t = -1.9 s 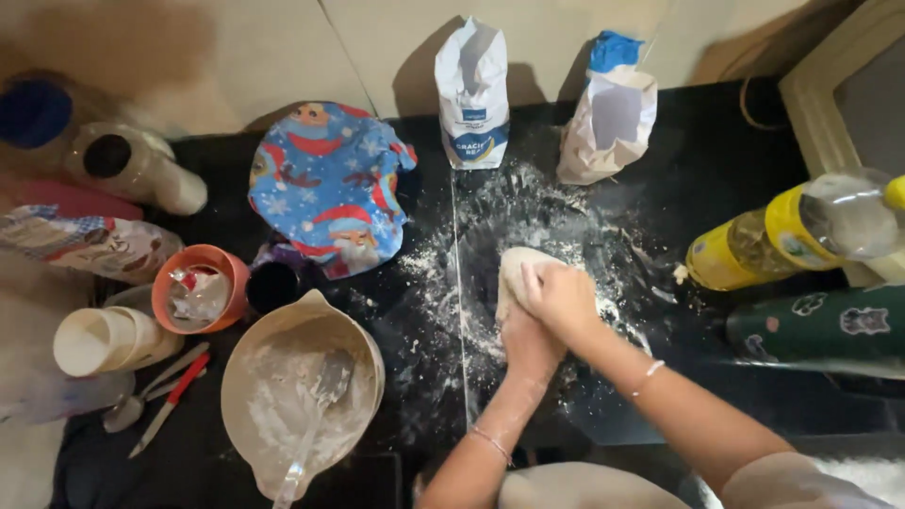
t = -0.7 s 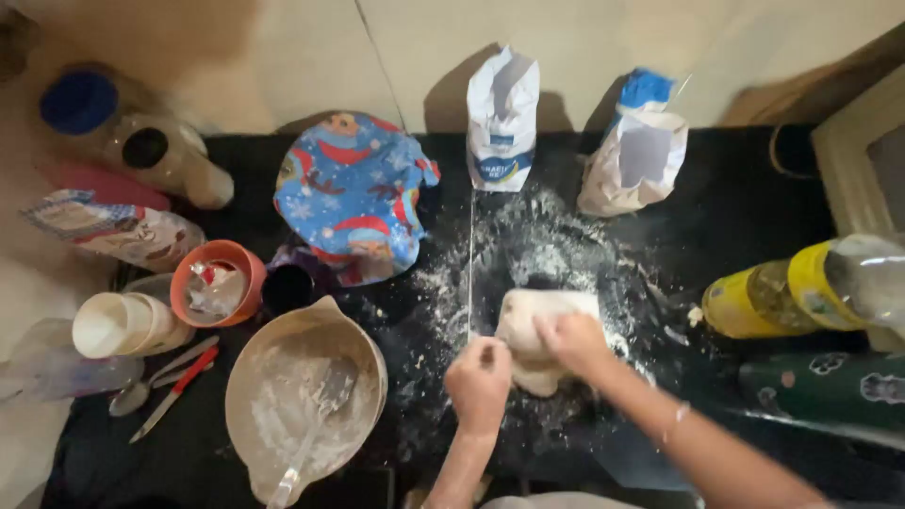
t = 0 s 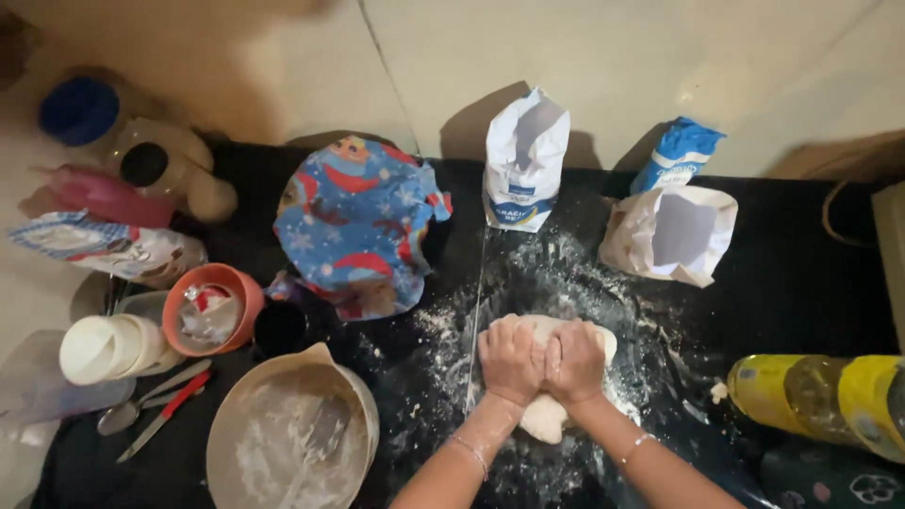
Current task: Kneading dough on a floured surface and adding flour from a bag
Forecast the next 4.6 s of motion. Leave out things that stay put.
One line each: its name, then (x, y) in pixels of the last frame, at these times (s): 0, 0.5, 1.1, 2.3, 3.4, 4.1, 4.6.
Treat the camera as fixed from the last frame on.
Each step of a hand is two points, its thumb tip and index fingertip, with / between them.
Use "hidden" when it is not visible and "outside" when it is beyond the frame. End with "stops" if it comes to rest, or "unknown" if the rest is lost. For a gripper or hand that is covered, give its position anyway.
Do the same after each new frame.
pale lump of dough: (546, 368) (542, 350) (552, 415) (554, 425) (545, 379) (553, 392) (550, 348)
left hand: (538, 342)/(530, 329) (529, 293)/(525, 292) (541, 434)/(539, 392) (539, 408)/(527, 419) (539, 335)/(529, 339) (551, 396)/(533, 399) (545, 310)/(532, 309)
right hand: (552, 338)/(555, 343) (541, 286)/(543, 295) (546, 426)/(557, 439) (545, 403)/(553, 410) (540, 325)/(546, 332) (557, 385)/(564, 390) (553, 309)/(566, 307)

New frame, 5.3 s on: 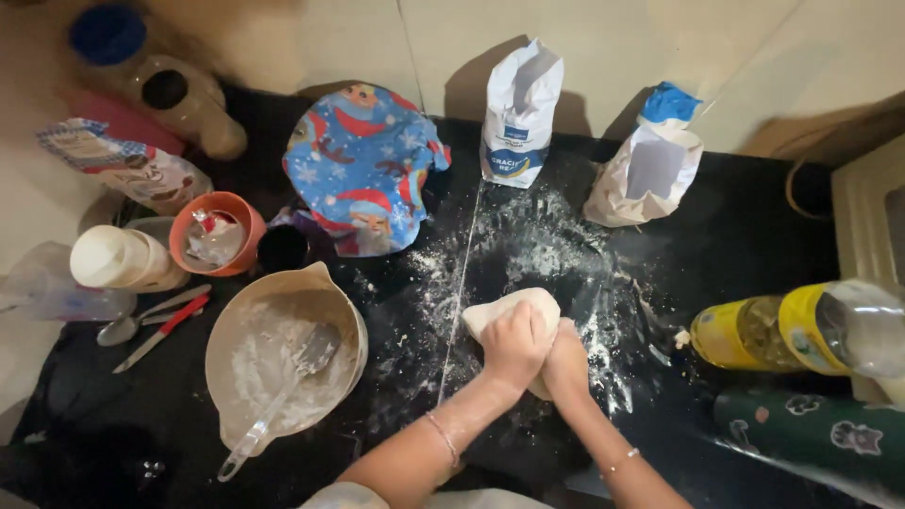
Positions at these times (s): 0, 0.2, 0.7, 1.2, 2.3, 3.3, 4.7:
pale lump of dough: (520, 331) (522, 324) (524, 283) (514, 328) (519, 283) (506, 335) (519, 344)
left hand: (540, 308)/(533, 322) (534, 293)/(531, 306) (550, 229)/(540, 221) (540, 321)/(532, 329) (553, 232)/(545, 248) (531, 303)/(530, 306) (510, 336)/(513, 340)
right hand: (542, 330)/(553, 339) (550, 336)/(556, 338) (536, 311)/(548, 331) (563, 301)/(556, 282) (554, 254)/(564, 270) (541, 295)/(539, 293) (529, 376)/(539, 380)

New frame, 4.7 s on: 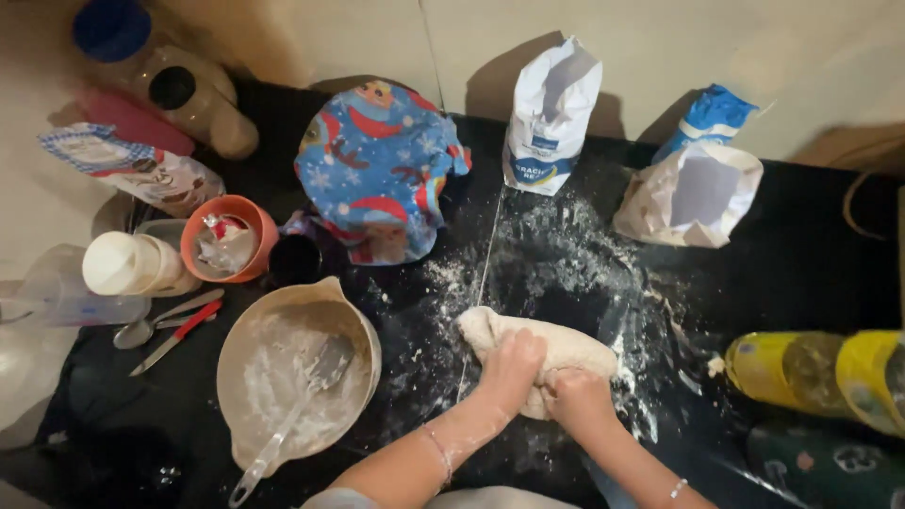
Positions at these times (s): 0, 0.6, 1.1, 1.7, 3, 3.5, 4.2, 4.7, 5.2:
pale lump of dough: (540, 359) (546, 317) (543, 318) (549, 343) (553, 359) (556, 311) (552, 322) (545, 308) (557, 296)
left hand: (532, 353)/(535, 357) (542, 279)/(542, 274) (526, 292)/(515, 274) (557, 397)/(559, 359) (546, 370)/(545, 379) (551, 287)/(552, 284) (557, 363)/(534, 318) (531, 338)/(535, 329) (557, 329)/(542, 308)
right hand: (549, 391)/(560, 396) (544, 315)/(553, 314) (575, 336)/(588, 321) (580, 393)/(590, 380) (559, 397)/(580, 393) (563, 308)/(570, 301) (559, 351)/(573, 330) (547, 297)/(556, 318) (591, 253)/(585, 275)

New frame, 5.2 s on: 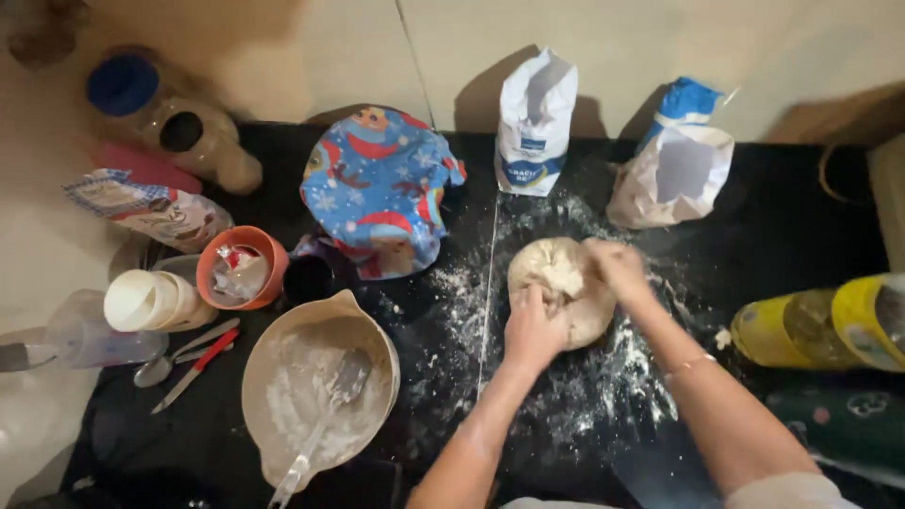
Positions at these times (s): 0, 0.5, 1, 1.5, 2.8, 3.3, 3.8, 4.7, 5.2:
pale lump of dough: (560, 290) (550, 312) (551, 302) (559, 325) (560, 320) (553, 310) (564, 308) (566, 312) (558, 305)
left hand: (564, 320)/(548, 303) (578, 358)/(580, 337) (598, 393)/(582, 341) (604, 396)/(583, 342) (600, 396)/(575, 346) (594, 391)/(574, 342) (590, 397)/(579, 356) (588, 386)/(570, 353) (545, 370)/(530, 343)
right hand: (587, 247)/(584, 268) (538, 279)/(555, 291) (526, 258)/(536, 272) (544, 310)/(568, 326) (539, 301)/(550, 319) (479, 276)/(489, 285) (535, 311)/(555, 323) (543, 307)/(562, 321) (548, 250)/(549, 255)

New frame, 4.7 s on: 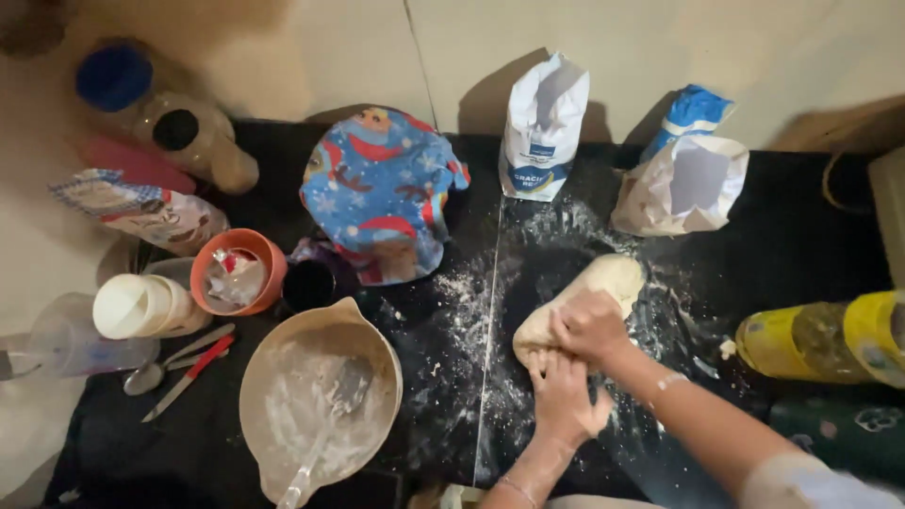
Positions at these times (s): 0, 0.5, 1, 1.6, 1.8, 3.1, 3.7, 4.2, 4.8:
pale lump of dough: (578, 314) (571, 307) (555, 326) (558, 314) (562, 357) (568, 353) (568, 297) (579, 336) (572, 291)
left hand: (602, 390)/(583, 355) (557, 373)/(543, 346) (580, 370)/(552, 351) (563, 384)/(539, 362) (521, 358)/(508, 337) (570, 320)/(558, 328) (557, 275)/(545, 262) (574, 336)/(561, 342) (551, 259)/(544, 255)
right hand: (555, 308)/(574, 323) (561, 250)/(562, 255) (559, 304)/(575, 337) (539, 234)/(548, 235) (554, 313)/(560, 322) (576, 318)/(587, 336) (579, 265)/(585, 276) (578, 330)/(588, 342) (576, 250)/(579, 253)

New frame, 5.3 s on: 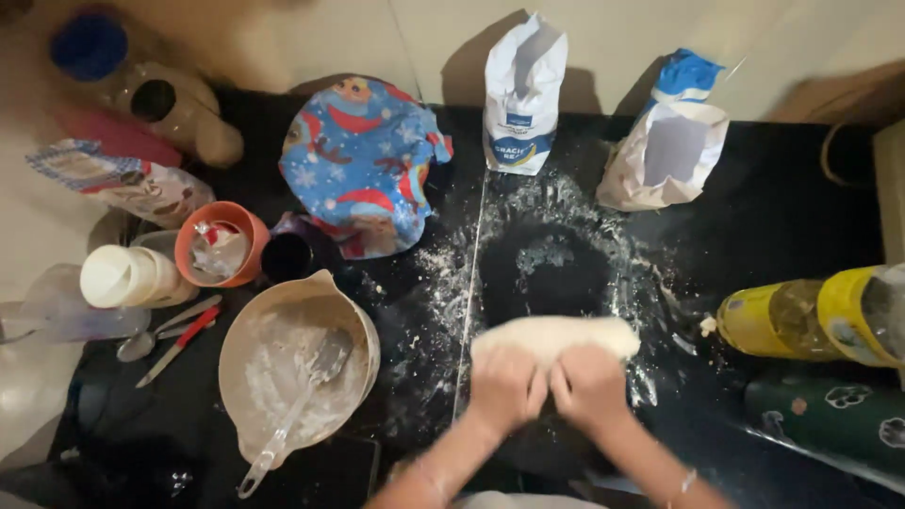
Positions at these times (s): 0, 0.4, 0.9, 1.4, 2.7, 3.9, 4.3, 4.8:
pale lump of dough: (554, 346) (553, 297) (557, 311) (554, 313) (557, 279) (542, 244) (544, 289) (541, 296)
left hand: (540, 365)/(527, 367) (533, 273)/(526, 280) (546, 292)/(532, 284) (539, 297)/(527, 311) (537, 226)/(527, 219) (524, 219)/(522, 224) (515, 328)/(522, 304) (602, 312)/(593, 320)
right hand: (555, 359)/(568, 373) (553, 275)/(563, 290) (554, 297)/(563, 295) (552, 298)/(561, 315) (568, 220)/(568, 219) (558, 230)/(554, 224) (564, 337)/(561, 315) (623, 192)/(648, 173)

